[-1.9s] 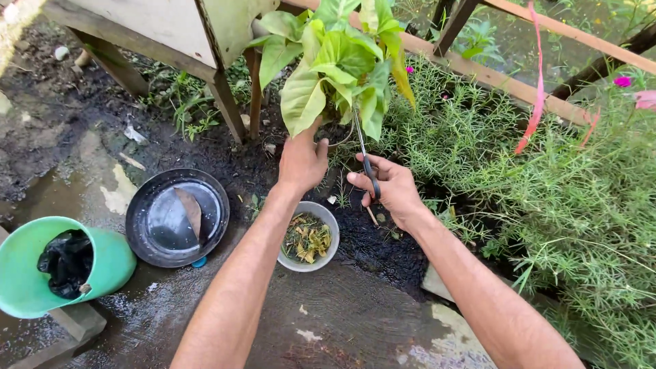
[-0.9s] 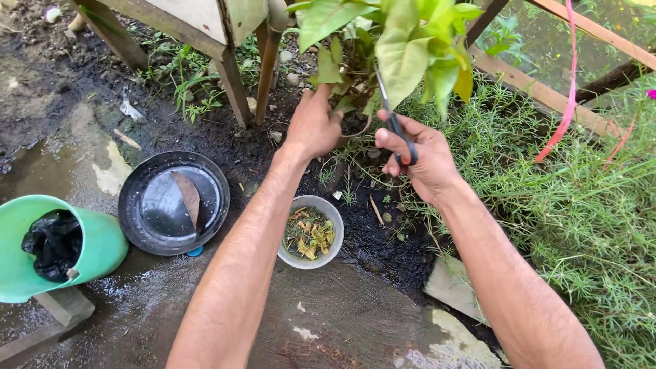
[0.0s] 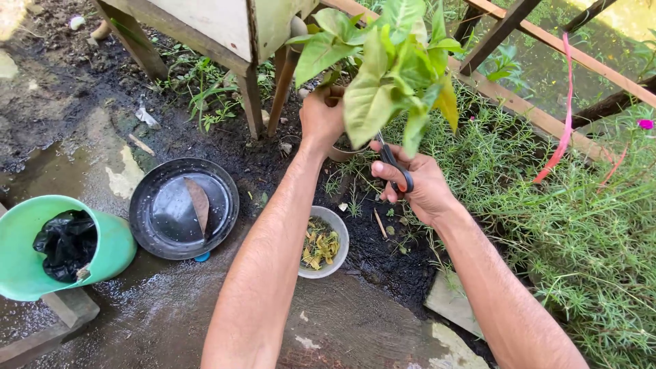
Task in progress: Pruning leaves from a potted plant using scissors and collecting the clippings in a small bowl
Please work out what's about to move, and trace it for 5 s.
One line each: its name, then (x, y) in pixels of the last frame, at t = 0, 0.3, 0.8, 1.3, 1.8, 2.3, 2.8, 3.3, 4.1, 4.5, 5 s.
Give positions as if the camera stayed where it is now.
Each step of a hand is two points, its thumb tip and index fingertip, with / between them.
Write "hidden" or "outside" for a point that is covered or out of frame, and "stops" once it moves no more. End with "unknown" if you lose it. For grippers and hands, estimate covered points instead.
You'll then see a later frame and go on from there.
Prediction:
black-handled scissors: (387, 157) (381, 157) (378, 169) (384, 178) (401, 160) (415, 161) (392, 158) (393, 157) (395, 147) (386, 150) (396, 198)
leafy plant in brown pot: (374, 84) (366, 85) (372, 86) (366, 94) (370, 84) (366, 85) (362, 95) stops
left hand: (357, 96)/(346, 96) (352, 103)/(341, 90) (322, 153)/(324, 136) (345, 153)/(348, 142) (367, 137)/(367, 128) (341, 114)/(328, 99) (352, 108)/(347, 106) (347, 110)/(348, 111) (346, 124)/(346, 126) (344, 125)/(344, 128) (348, 153)/(348, 153)
right hand: (377, 167)/(373, 148) (371, 170)/(368, 152) (361, 186)/(367, 165) (367, 190)/(370, 168) (386, 178)/(385, 155) (403, 166)/(395, 145) (383, 176)/(377, 156) (387, 177)/(377, 154) (386, 162)/(381, 146) (378, 168)/(371, 148) (380, 226)/(380, 196)

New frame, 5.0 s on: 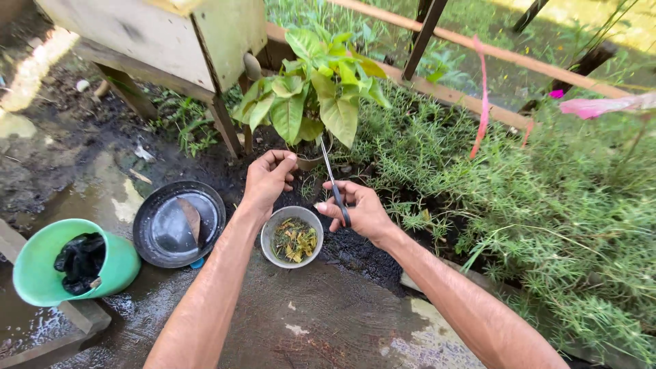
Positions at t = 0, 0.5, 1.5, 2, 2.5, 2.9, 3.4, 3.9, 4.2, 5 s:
black-handled scissors: (334, 186) (313, 118) (330, 226) (333, 219) (323, 223) (323, 223) (325, 222) (309, 231) (312, 229) (293, 257)
thin stem clipping: (295, 157) (270, 130) (295, 246) (296, 244) (298, 242) (297, 248) (280, 254) (294, 247) (291, 251) (279, 231)
left hand: (293, 157)/(295, 158) (266, 126)/(269, 116) (289, 247)/(290, 243) (288, 248)/(291, 245) (296, 248)/(298, 236) (294, 251)/(296, 250) (278, 256)/(280, 256) (289, 252)/(290, 247) (286, 255)/(290, 253) (277, 230)/(272, 224)
right hand: (321, 208)/(324, 187) (284, 163)/(289, 118) (308, 252)/(316, 220) (310, 241)/(320, 214) (303, 248)/(313, 219) (303, 248)/(313, 219) (304, 243)/(313, 216) (292, 254)/(298, 227) (296, 251)/(303, 229) (283, 281)/(287, 260)

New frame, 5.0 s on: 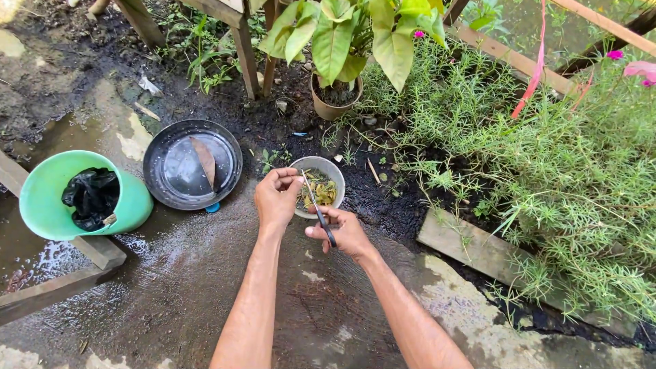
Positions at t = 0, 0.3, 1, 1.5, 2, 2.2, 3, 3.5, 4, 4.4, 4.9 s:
black-handled scissors: (317, 208) (319, 214) (327, 216) (323, 220) (330, 212) (328, 216) (322, 221) (325, 223) (325, 226) (330, 221) (322, 225)
thin stem clipping: (302, 180) (298, 184) (301, 187) (301, 187) (300, 189) (297, 197) (301, 195) (300, 190) (303, 191) stops
left hand: (300, 180)/(295, 173) (303, 187)/(294, 179) (300, 191)/(296, 184) (299, 191)/(298, 188) (298, 193)/(297, 190) (295, 199)/(294, 199) (297, 198)/(299, 193) (296, 193)/(296, 189) (301, 197)/(299, 189) (301, 199)/(298, 193) (301, 200)/(300, 195)
right hand: (308, 232)/(309, 211) (312, 238)/(312, 214) (320, 239)/(321, 219) (315, 243)/(317, 222) (319, 232)/(324, 217) (318, 237)/(320, 219) (313, 245)/(314, 223) (316, 246)/(316, 225) (316, 248)/(318, 227) (321, 240)/(323, 222) (314, 248)/(314, 227)

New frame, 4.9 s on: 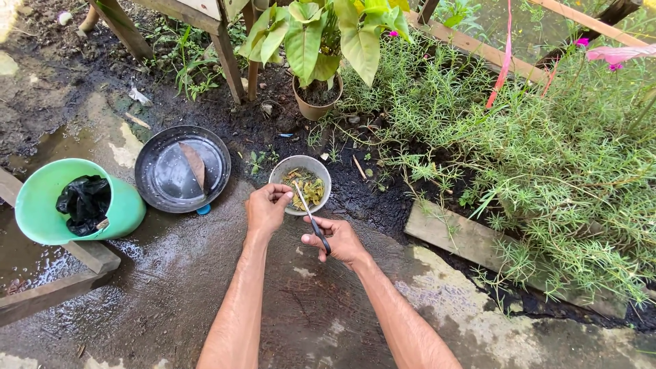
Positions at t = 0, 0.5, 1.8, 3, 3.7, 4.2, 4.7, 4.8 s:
black-handled scissors: (311, 217) (313, 216) (317, 215) (359, 150) (359, 151) (355, 154) (315, 205) (312, 211)
thin stem clipping: (292, 191) (292, 187) (291, 188) (327, 166) (331, 171) (328, 174) (297, 173) (295, 177)
left hand: (289, 195)/(289, 191) (288, 192)/(289, 189) (290, 191)/(284, 187) (325, 166)/(323, 160) (328, 174)/(325, 165) (323, 174)/(323, 174) (293, 174)/(293, 174) (291, 178)/(292, 177)
right hand: (303, 239)/(304, 221) (307, 236)/(307, 219) (306, 232)/(310, 214) (337, 174)/(344, 140) (339, 174)/(346, 142) (332, 178)/(340, 148) (305, 231)/(305, 209) (303, 236)/(303, 214)

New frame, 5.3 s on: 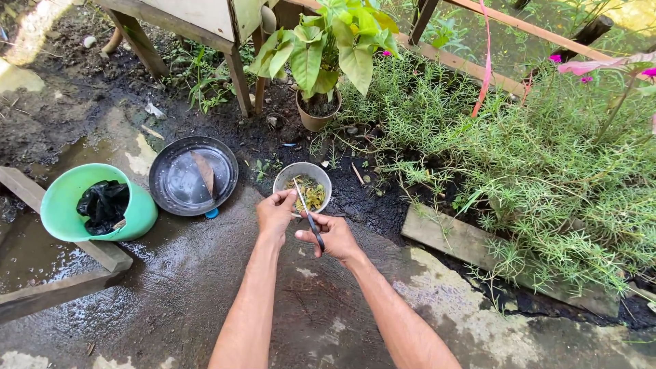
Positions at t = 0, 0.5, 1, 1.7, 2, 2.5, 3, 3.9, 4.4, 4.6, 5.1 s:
black-handled scissors: (309, 215) (314, 215) (313, 216) (321, 211) (324, 204) (331, 173) (358, 127) (359, 107) (331, 87) (309, 80) (320, 56)
left hand: (295, 193)/(296, 192) (298, 191)/(298, 191) (298, 194)/(298, 194) (297, 192)/(295, 193) (300, 190)/(300, 187) (328, 175)/(323, 168) (335, 135)/(332, 122) (326, 128)/(315, 119) (299, 108)/(290, 95) (297, 108)/(287, 88) (299, 110)/(288, 85)
right hand: (298, 236)/(300, 216) (305, 234)/(308, 217) (303, 236)/(306, 217) (308, 226)/(313, 210) (310, 222)/(319, 201) (316, 194)/(344, 187) (353, 146)/(364, 123) (349, 136)/(355, 112) (320, 117)/(329, 91) (293, 107)/(303, 79) (298, 71)/(317, 47)

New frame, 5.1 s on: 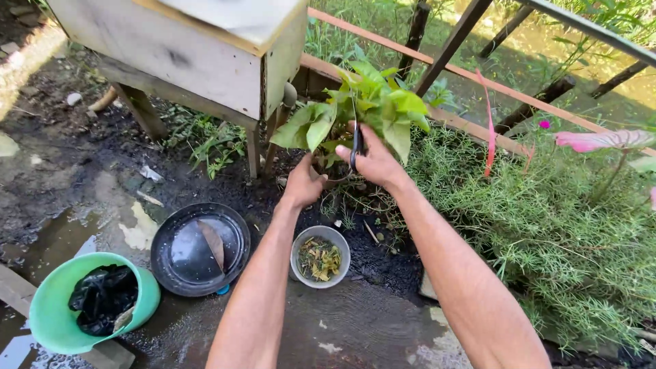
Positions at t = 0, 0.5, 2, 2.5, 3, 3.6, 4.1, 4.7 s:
black-handled scissors: (357, 133) (352, 145) (355, 171) (354, 173) (351, 180) (349, 180) (352, 184) (352, 184)
left hand: (325, 178)/(312, 151) (339, 197)/(338, 166) (323, 169)/(314, 152) (318, 160)/(315, 158) (318, 159)/(315, 158) (320, 165)/(318, 160) (318, 162)/(316, 164) (313, 168)/(311, 170)
right hand: (337, 150)/(350, 122) (341, 152)/(357, 123) (340, 171)/(345, 145) (342, 181)/(340, 152) (348, 200)/(340, 176) (348, 200)/(345, 181) stops

